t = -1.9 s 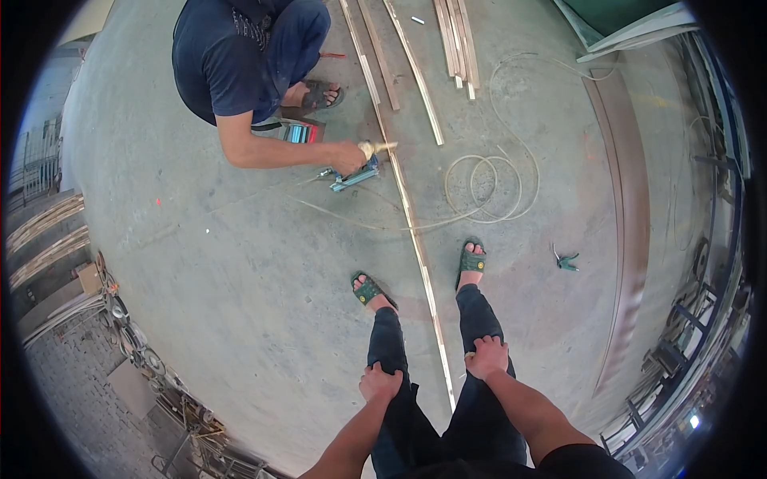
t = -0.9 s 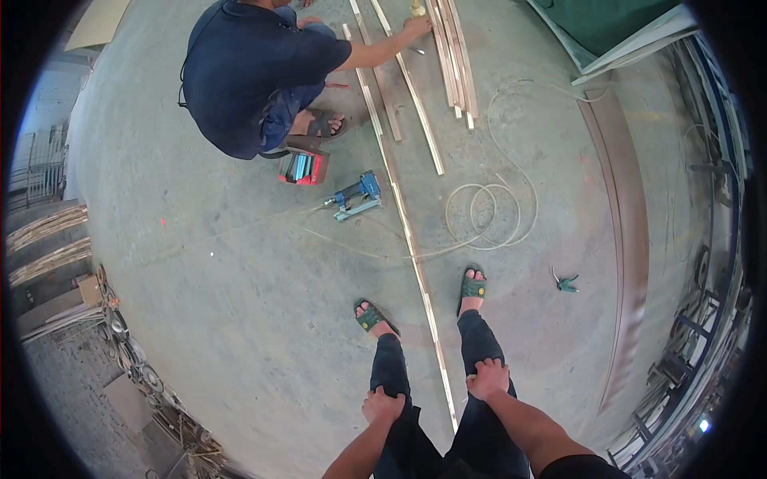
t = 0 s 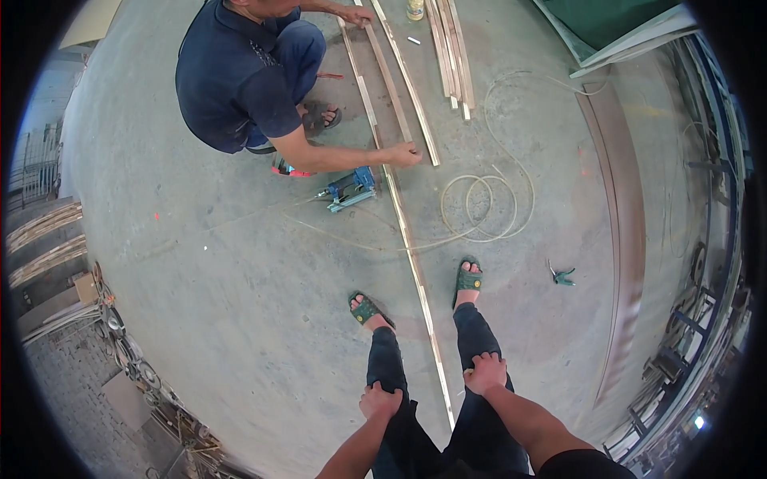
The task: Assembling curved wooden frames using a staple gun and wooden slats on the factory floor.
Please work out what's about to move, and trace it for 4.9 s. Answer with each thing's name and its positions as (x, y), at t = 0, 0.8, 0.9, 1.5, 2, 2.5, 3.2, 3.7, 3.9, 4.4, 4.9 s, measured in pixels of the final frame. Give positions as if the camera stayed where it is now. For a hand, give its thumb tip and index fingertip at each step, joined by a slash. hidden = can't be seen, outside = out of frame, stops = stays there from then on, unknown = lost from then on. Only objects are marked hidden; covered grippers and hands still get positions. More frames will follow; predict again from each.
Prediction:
translucent air hose: (482, 217) (482, 217) (482, 217) (482, 217) (482, 217) (482, 217) (482, 217) (482, 217) (482, 217) (477, 162) (459, 174)
left hand: (397, 391)/(378, 386) (396, 389)/(389, 387) (392, 387)/(386, 386) (423, 388)/(392, 365) (411, 381)/(386, 361) (412, 384)/(410, 355) (490, 403)/(492, 399) (534, 356)/(522, 358) (463, 297)/(455, 297) (443, 232)/(433, 229) (450, 247)/(443, 246)
right hand: (470, 372)/(477, 364) (486, 367)/(490, 350) (488, 376)/(495, 350) (478, 373)/(502, 346) (464, 373)/(487, 355) (472, 371)/(496, 352) (545, 243)/(545, 228) (534, 196)/(529, 182) (489, 195)/(476, 186) (478, 202)/(468, 203) (464, 229)/(452, 237)

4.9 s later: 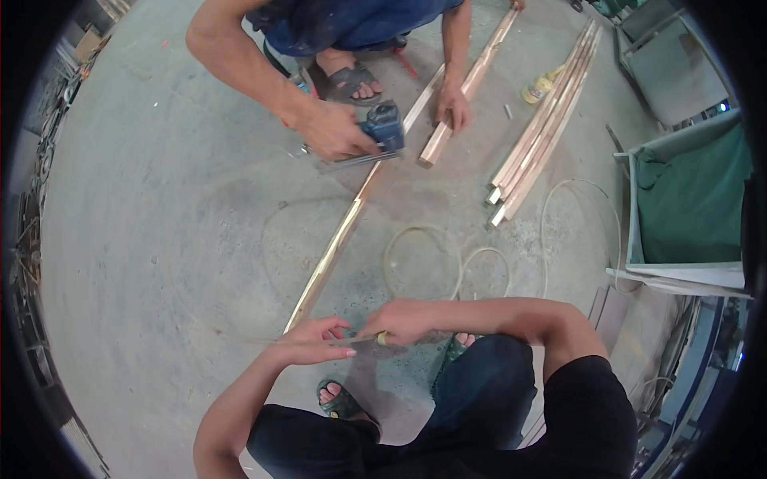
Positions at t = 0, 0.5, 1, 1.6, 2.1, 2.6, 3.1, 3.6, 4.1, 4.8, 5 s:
translucent air hose: (437, 273) (450, 299) (525, 305) (487, 296) (486, 295) (501, 284) (505, 268) (527, 287) (506, 291) stops
left hand: (350, 347)/(343, 335) (312, 320)/(319, 328) (320, 331)/(314, 324) (333, 385)/(326, 372) (344, 379)/(333, 369) (334, 347)/(333, 347) (326, 325)/(327, 318) (366, 307)/(373, 299) (359, 335)/(358, 317) (332, 322)/(323, 292) (331, 326)/(324, 294)
right hand: (385, 339)/(362, 335) (442, 345)/(435, 331) (543, 365)/(542, 346) (373, 343)/(361, 336) (381, 359)/(374, 358) (373, 347)/(365, 347) (318, 371)/(313, 363) (214, 393)/(199, 385) (202, 363)/(200, 351) (198, 354)/(186, 347) (204, 357)/(190, 352)

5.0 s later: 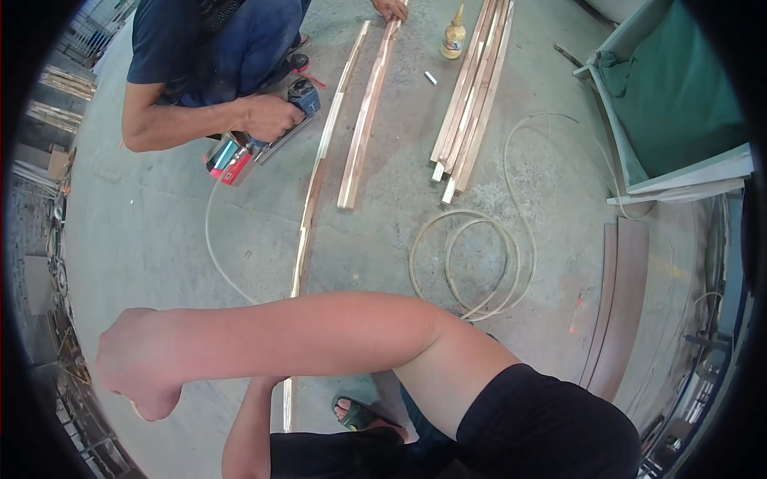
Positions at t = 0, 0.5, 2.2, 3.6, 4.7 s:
translucent air hose: (467, 269) (453, 252) (453, 254) (457, 260) (462, 266)
left hand: (305, 351)/(295, 324) (323, 353)/(316, 329) (323, 354)/(317, 332) stops

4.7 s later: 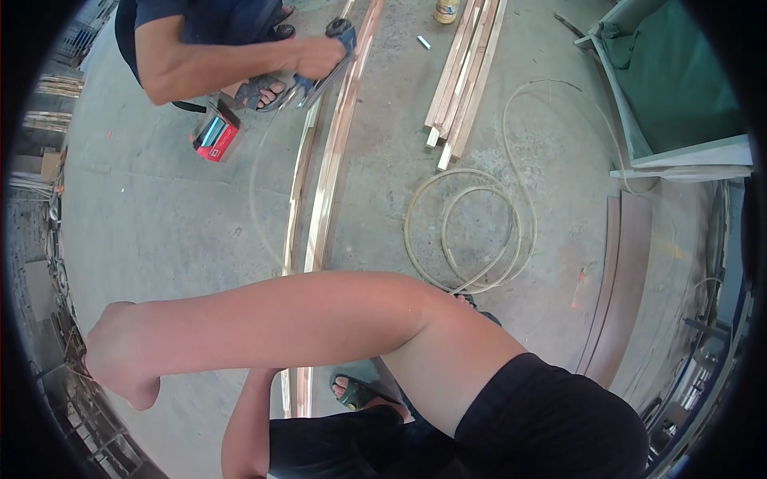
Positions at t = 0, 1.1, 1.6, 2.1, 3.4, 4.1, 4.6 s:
translucent air hose: (464, 236) (461, 235) (463, 234) (462, 235) (465, 235) (425, 267) (446, 246)
left hand: (319, 336)/(314, 312) (326, 346)/(317, 321) (313, 337)/(301, 312) (313, 338)/(302, 311) (319, 335)/(307, 305) (381, 254)/(380, 243) (403, 243)/(398, 226)
right hand: (143, 385)/(137, 376) (144, 388)/(138, 381) (146, 383)/(137, 377) (149, 384)/(143, 376) (150, 384)/(138, 376) (174, 284)/(167, 275) (202, 290)/(193, 284)

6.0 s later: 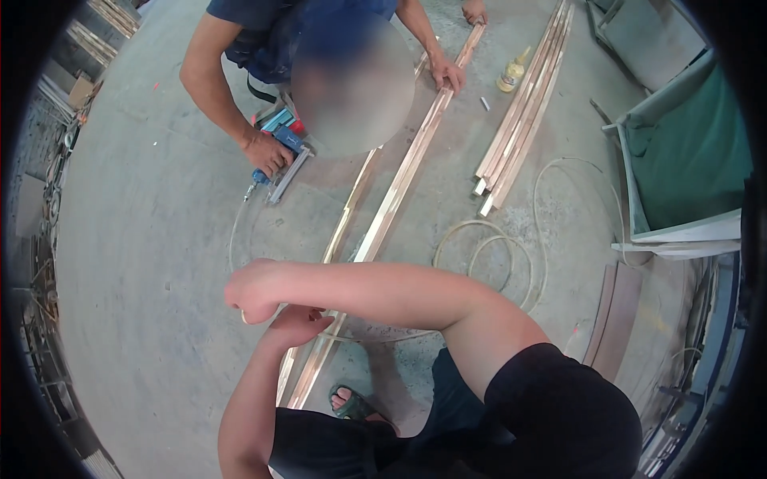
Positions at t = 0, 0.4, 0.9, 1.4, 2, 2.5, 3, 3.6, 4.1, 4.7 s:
translucent air hose: (482, 257) (474, 304) (485, 282) (481, 283) (489, 280) (481, 279) (483, 296) (479, 275) stops
blue pneumatic staple gun: (280, 156) (280, 156) (280, 156) (294, 160) (374, 172) (543, 259) (540, 291) (533, 278) stops
thick reddish joined wooden slat: (383, 222) (383, 222) (383, 222) (383, 222) (383, 222) (383, 222) (383, 222) (381, 234) (382, 246) (387, 230)
left hand: (332, 319)/(321, 314) (308, 310)/(301, 298) (267, 208)/(253, 193) (270, 175)/(263, 173) (346, 176)/(350, 184) (547, 272)/(535, 285) (495, 310)/(485, 304) (348, 300)/(331, 283) (357, 328)/(342, 309) (308, 345)/(290, 325)
right hand: (257, 310)/(254, 307) (302, 272)/(296, 266) (454, 325)/(450, 320) (489, 346)/(485, 338) (493, 328)/(493, 316) (545, 324)/(541, 324) (546, 343)/(545, 335) (485, 258)/(490, 237) (416, 243)/(424, 226) (400, 252)/(388, 235)

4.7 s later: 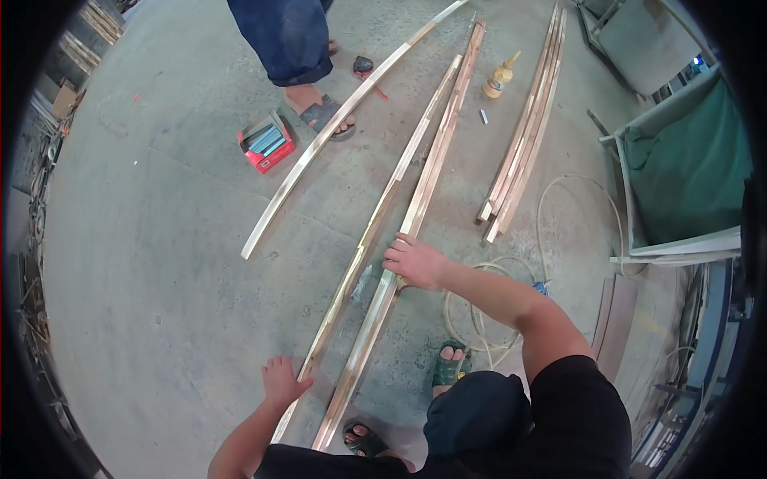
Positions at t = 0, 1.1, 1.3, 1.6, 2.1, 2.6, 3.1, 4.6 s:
long pale joined wooden slat: (348, 281) (347, 178) (351, 177) (351, 179) (358, 173) (359, 181) (355, 173) (353, 145)
thick reddish joined wooden slat: (394, 269) (416, 242) stops
left hand: (310, 380)/(290, 360) (333, 243)/(315, 236) (308, 309)/(290, 298) (296, 317)/(289, 314) (324, 261)/(296, 246) (278, 347)/(262, 341) (270, 346)/(261, 341) (267, 328)/(249, 320)
right hand: (403, 283)/(390, 266) (403, 280)/(391, 266) (405, 275)/(397, 266) (405, 275)/(396, 266) (401, 277)/(394, 264) (357, 234)/(368, 221) (338, 183)/(352, 188) (501, 345)/(498, 336)

